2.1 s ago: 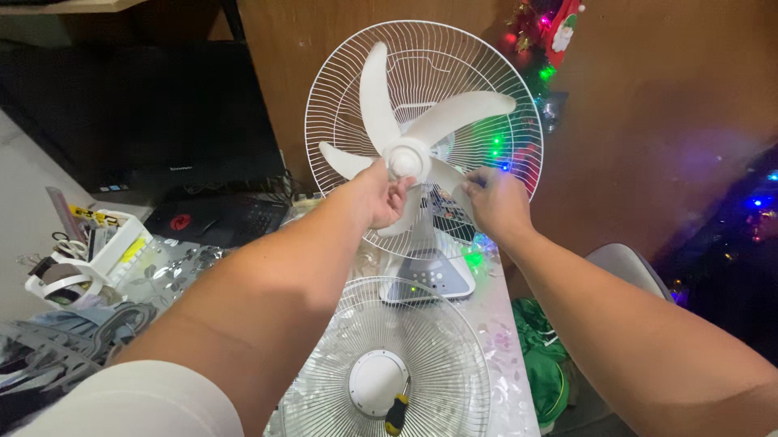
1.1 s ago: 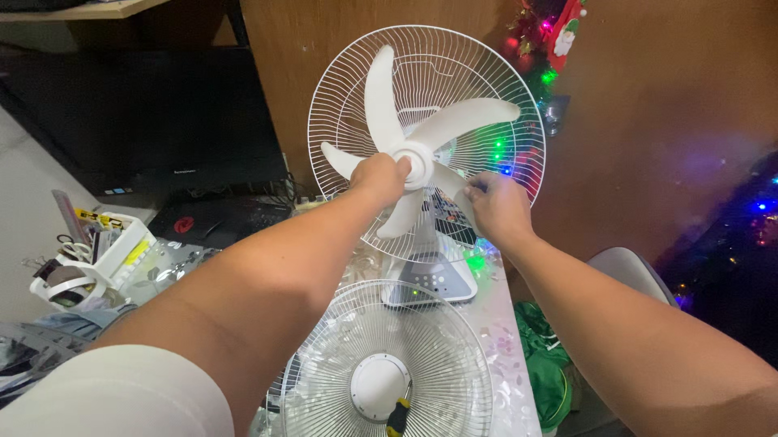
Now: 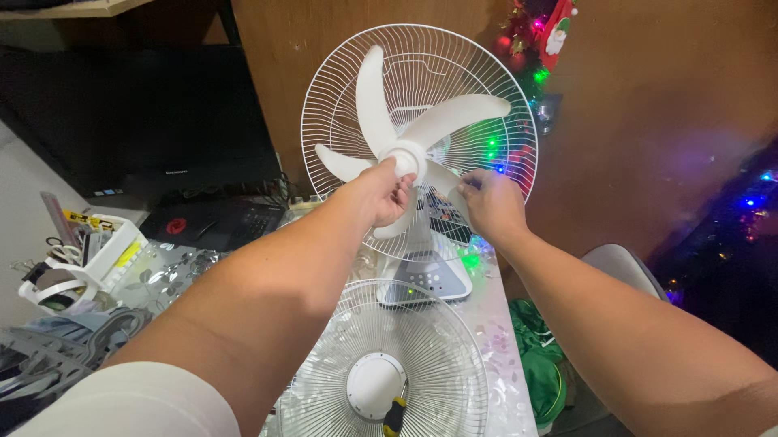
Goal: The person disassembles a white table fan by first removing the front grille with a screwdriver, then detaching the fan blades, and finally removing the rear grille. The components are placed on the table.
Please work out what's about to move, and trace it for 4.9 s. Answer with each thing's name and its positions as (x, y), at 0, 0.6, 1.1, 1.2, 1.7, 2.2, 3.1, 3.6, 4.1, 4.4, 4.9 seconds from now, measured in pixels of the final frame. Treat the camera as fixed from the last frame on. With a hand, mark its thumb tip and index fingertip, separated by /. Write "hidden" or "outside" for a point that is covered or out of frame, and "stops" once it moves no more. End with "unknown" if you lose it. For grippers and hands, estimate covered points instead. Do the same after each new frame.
left hand: (391, 158)/(415, 176) (411, 166)/(394, 178) (410, 168)/(403, 187) (394, 152)/(410, 179) (392, 159)/(420, 175) (405, 162)/(396, 184) (412, 174)/(390, 177) (407, 161)/(409, 186) (405, 159)/(407, 180) (409, 169)/(388, 182) (386, 156)/(357, 153)
right hand: (461, 186)/(463, 182) (462, 186)/(464, 182) (463, 186)/(466, 181) (462, 185)/(464, 180) (461, 185)/(462, 181) (462, 186)/(464, 181) (464, 150)/(448, 102) (484, 133)/(460, 97) (479, 149)/(461, 126) (477, 157)/(461, 139) (476, 156)/(461, 138)

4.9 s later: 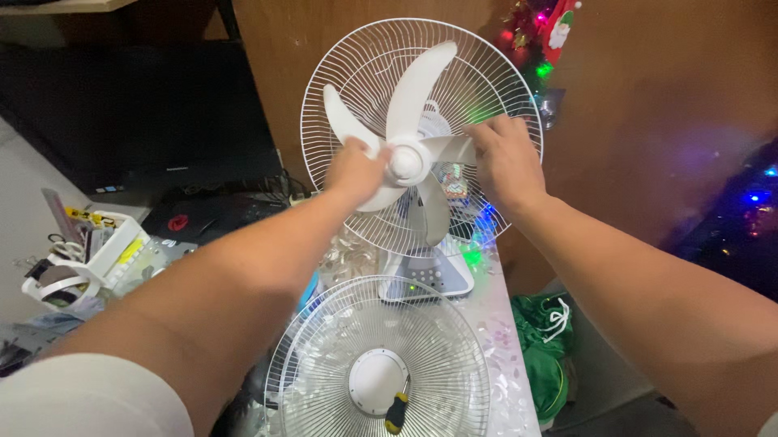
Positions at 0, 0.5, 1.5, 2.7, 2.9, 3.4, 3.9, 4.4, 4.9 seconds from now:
white blade cap knob: (404, 164) (404, 164) (434, 161) stops
white five-blade fan propeller: (405, 161) (400, 158) (432, 160) stops
left hand: (391, 151)/(362, 148) (312, 141)/(273, 126) (314, 168)/(313, 151) (376, 138)/(375, 146) (377, 140)/(377, 147) (377, 144)/(378, 154) stops
right hand: (481, 150)/(466, 133) (444, 198)/(447, 177) (424, 174)/(448, 166) (426, 175)/(443, 155) (427, 173)/(443, 155) (437, 154)/(446, 165) (443, 148)/(430, 154) (435, 177)/(434, 155) (432, 176)/(441, 157)

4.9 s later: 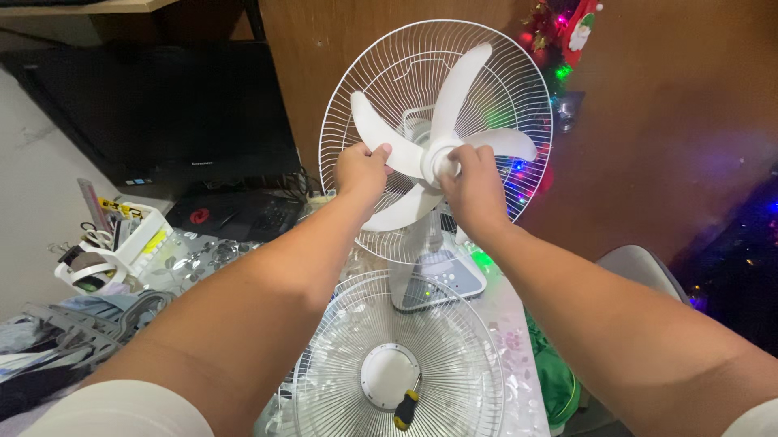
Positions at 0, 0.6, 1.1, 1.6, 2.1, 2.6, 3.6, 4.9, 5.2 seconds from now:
white blade cap knob: (446, 164) (448, 165) (442, 165) (442, 166) (446, 166) (445, 167) (445, 168) (449, 252) (436, 306)
left hand: (388, 149)/(388, 155) (388, 149)/(388, 159) (387, 147)/(388, 154) (386, 149)/(387, 157) (386, 152)/(386, 164) (385, 154)/(386, 165) (383, 154)/(386, 164) (428, 232)/(416, 221) (441, 311)/(428, 291)
right hand: (444, 179)/(454, 159) (455, 162)/(444, 167) (430, 183)/(429, 157) (443, 178)/(438, 164) (455, 165)/(446, 173) (466, 159)/(459, 169) (450, 163)/(467, 164) (439, 259)/(448, 235) (437, 322)/(446, 303)

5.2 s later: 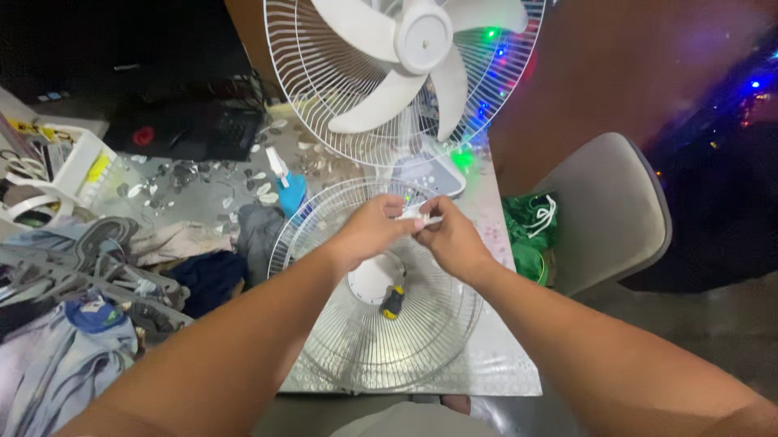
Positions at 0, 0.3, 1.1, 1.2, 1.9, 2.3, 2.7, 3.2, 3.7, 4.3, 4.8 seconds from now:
white blade cap knob: (413, 215) (377, 274) (367, 291) stops
white five-blade fan propeller: (424, 41) (424, 41) (424, 41) (424, 41) (423, 40) (424, 45) (423, 47) (416, 100) (391, 209) (376, 256) (366, 259)
left hand: (418, 222)/(405, 203) (373, 280)/(372, 267) (391, 181)/(385, 172) (393, 142)/(383, 134) (417, 65)/(387, 63) (409, 71)/(400, 68) (406, 74)/(398, 71) (398, 120)/(393, 113) (379, 215)/(379, 210) (365, 260)/(365, 263) (357, 265)/(356, 264)
right hand: (414, 234)/(423, 213) (412, 284)/(404, 252) (418, 194)/(422, 175) (417, 155)/(422, 139) (422, 58)/(455, 35) (422, 58)/(447, 37) (421, 62)/(449, 39) (426, 113)/(444, 93) (409, 224)/(417, 204) (401, 284)/(401, 250) (396, 294)/(393, 265)

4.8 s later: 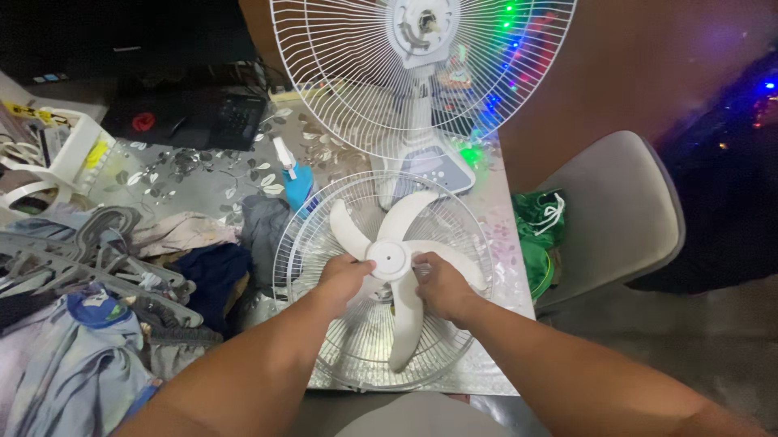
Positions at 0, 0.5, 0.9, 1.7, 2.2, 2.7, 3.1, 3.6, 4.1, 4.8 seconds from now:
white five-blade fan propeller: (389, 259) (391, 257) (394, 260) (382, 278) (381, 286) (384, 297) stops
white table fan with rear grille: (424, 30) (424, 30) (424, 30) (424, 30) (424, 30) (424, 30) (424, 30) (441, 28) (446, 22) (443, 21)
white grille lock nut: (425, 23) (425, 23) (425, 23) (425, 23) (425, 23) (425, 23) (425, 23) (439, 44) (442, 39) (433, 36)
left hand: (374, 262)/(374, 260) (385, 305)/(392, 292) (389, 305)/(387, 302) (327, 286)/(326, 276) (342, 268)/(341, 254) (366, 180)/(363, 165) (355, 108)/(349, 90) (307, 65)/(273, 29) (301, 69)/(290, 31) (299, 71)/(288, 34)
right hand: (415, 293)/(412, 264) (425, 288)/(419, 270) (422, 293)/(417, 274) (422, 312)/(411, 291) (419, 294)/(412, 276) (424, 183)/(423, 162) (438, 99)/(453, 67) (433, 69)/(458, 29) (431, 59)/(448, 23) (418, 53)/(450, 22)

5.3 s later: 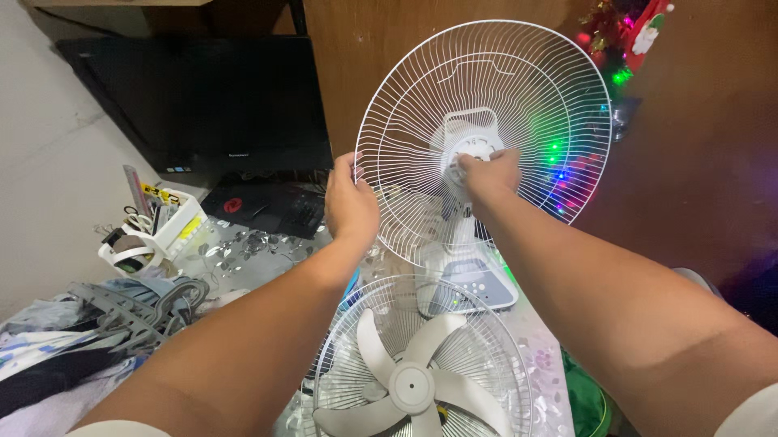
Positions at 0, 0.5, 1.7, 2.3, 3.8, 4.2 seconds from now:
left hand: (360, 184)/(357, 157) (360, 181)/(358, 155) (362, 181)/(359, 155) (370, 189)/(338, 151) (466, 196)/(470, 139) (465, 195)/(461, 136)
right hand: (459, 162)/(494, 157) (466, 178)/(471, 154) (458, 177)/(453, 174) (470, 164)/(487, 154) (500, 166)/(484, 180) (512, 145)/(497, 155)

